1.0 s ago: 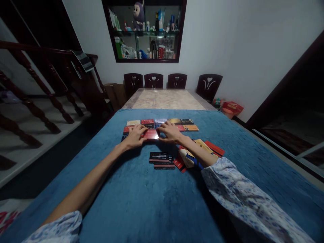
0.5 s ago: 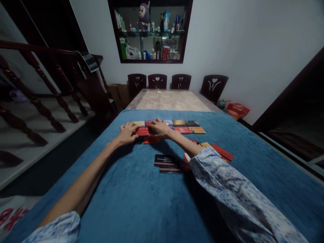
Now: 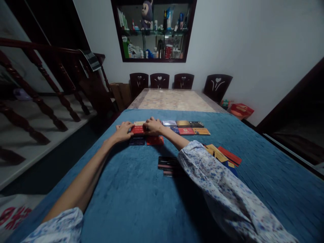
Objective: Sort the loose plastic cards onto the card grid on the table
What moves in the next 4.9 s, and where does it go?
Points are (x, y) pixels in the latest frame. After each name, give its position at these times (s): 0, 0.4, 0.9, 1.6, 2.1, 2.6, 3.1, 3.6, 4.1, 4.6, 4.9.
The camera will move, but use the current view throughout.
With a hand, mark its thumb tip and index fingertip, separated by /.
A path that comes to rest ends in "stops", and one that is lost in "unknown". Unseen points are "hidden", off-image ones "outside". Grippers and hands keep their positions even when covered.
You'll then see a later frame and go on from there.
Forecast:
gold card: (216, 153) (216, 153) (216, 153) (216, 153) (216, 153) (216, 153) (214, 153) (213, 154) (211, 155) (210, 154) (207, 152)
left hand: (133, 134)/(136, 127) (133, 134)/(136, 128) (133, 133)/(136, 128) (133, 133)/(136, 127) (137, 126)/(138, 127) (149, 131)/(152, 133) (164, 137)/(169, 139) (182, 145)/(187, 146) (210, 161)/(204, 156) (210, 162)/(203, 155) (200, 158)/(195, 157)
right hand: (144, 134)/(145, 129) (144, 134)/(144, 130) (145, 133)/(144, 130) (145, 133)/(144, 129) (147, 129)/(147, 128) (159, 130)/(159, 131) (179, 134)/(179, 136) (198, 141)/(196, 140) (211, 149)/(203, 146) (211, 152)/(204, 149) (208, 153)/(205, 151)

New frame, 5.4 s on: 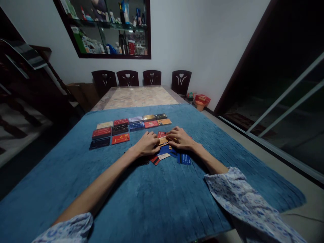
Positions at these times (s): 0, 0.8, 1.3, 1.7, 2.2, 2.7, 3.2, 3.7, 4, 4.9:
gold card: (163, 141) (161, 135) (160, 135) (161, 135) (161, 135) (162, 131) (165, 126) (165, 121) stops
left hand: (160, 146)/(158, 147) (152, 137)/(157, 136) (152, 138)/(157, 133) (152, 139)/(157, 132) (154, 141)/(157, 130) (156, 136)/(159, 128) (159, 131)/(162, 124) (160, 126)/(161, 123) stops
right hand: (169, 143)/(166, 140) (169, 135)/(164, 132) (167, 136)/(163, 131) (168, 137)/(162, 130) (166, 138)/(163, 128) (169, 135)/(164, 126) (171, 130)/(168, 123) (171, 124)/(167, 120) stops

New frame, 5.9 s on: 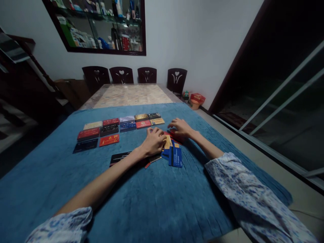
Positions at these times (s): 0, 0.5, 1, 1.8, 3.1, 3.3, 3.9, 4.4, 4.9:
blue card with white lettering: (175, 157) (175, 157) (171, 147) (170, 145) (171, 140) (170, 139) (168, 138) (167, 137) (166, 136)
left hand: (165, 142)/(167, 140) (163, 154)/(179, 153) (160, 152)/(168, 146) (164, 150)/(166, 147) (163, 141)/(166, 142) (161, 139)/(167, 137) (158, 142)/(166, 134) (158, 141)/(165, 132) (159, 142)/(163, 131)
right hand: (171, 130)/(168, 129) (174, 137)/(172, 137) (172, 142)/(171, 141) (172, 149)/(168, 142) (177, 140)/(172, 138) (176, 138)/(171, 135) (176, 140)/(170, 133) (175, 138)/(169, 130) (173, 141)/(170, 129)

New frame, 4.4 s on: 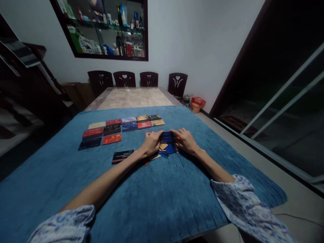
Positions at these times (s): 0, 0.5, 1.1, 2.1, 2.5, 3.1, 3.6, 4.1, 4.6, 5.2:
blue card with white lettering: (167, 137) (166, 136) (164, 135) (146, 134) (136, 130) (128, 125) stops
left hand: (158, 141)/(165, 133) (159, 142)/(163, 131) (157, 141)/(161, 131) (141, 140)/(144, 133) (131, 137)/(134, 129) (125, 131)/(127, 126) (125, 131)/(126, 127) (125, 131)/(127, 127) (126, 131)/(127, 128) (127, 129)/(130, 130)
right hand: (175, 139)/(169, 131) (173, 141)/(169, 130) (169, 141)/(168, 130) (154, 140)/(152, 131) (145, 135)/(142, 127) (136, 130)/(136, 125) (136, 130)/(136, 125) (136, 130)/(135, 125) (135, 130)/(134, 125) (142, 128)/(141, 126)

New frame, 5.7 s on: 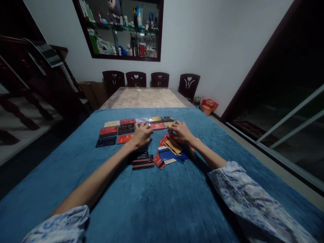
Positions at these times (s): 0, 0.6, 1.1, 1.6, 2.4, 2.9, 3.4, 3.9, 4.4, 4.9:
gold card: (173, 146) (173, 146) (174, 146) (172, 147) (171, 140) (174, 139) (173, 139) (173, 139) (174, 139) (174, 134)
left hand: (149, 134)/(153, 135) (166, 143)/(170, 140) (160, 148)/(174, 146) (161, 147)/(171, 147) (165, 141)/(171, 139) (164, 141)/(170, 136) (164, 141)/(170, 135) (167, 144)/(170, 134) (167, 144)/(170, 134) (167, 139)/(169, 133)
right hand: (170, 134)/(169, 133) (178, 144)/(177, 141) (174, 154)/(176, 147) (175, 154)/(176, 150) (180, 140)/(177, 140) (181, 140)/(177, 136) (180, 142)/(176, 134) (178, 143)/(176, 133) (178, 144)/(177, 134) (179, 139)/(177, 132)

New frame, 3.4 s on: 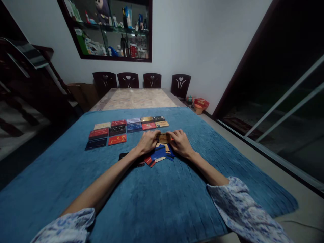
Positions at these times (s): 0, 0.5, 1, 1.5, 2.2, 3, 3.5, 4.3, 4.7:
gold card: (164, 138) (163, 138) (164, 138) (164, 132) (164, 124) stops
left hand: (155, 141)/(161, 134) (158, 143)/(161, 133) (158, 143)/(161, 134) (158, 139)/(160, 132) (158, 128)/(159, 126) (158, 127)/(158, 126) (157, 127)/(159, 126) (161, 130)/(165, 129) (171, 135)/(174, 134)
right hand: (171, 140)/(166, 133) (169, 142)/(167, 132) (169, 142)/(167, 133) (169, 138)/(167, 131) (169, 128)/(167, 124) (167, 126)/(165, 124) (167, 127)/(165, 124) (172, 127)/(168, 122) (179, 132)/(176, 131)

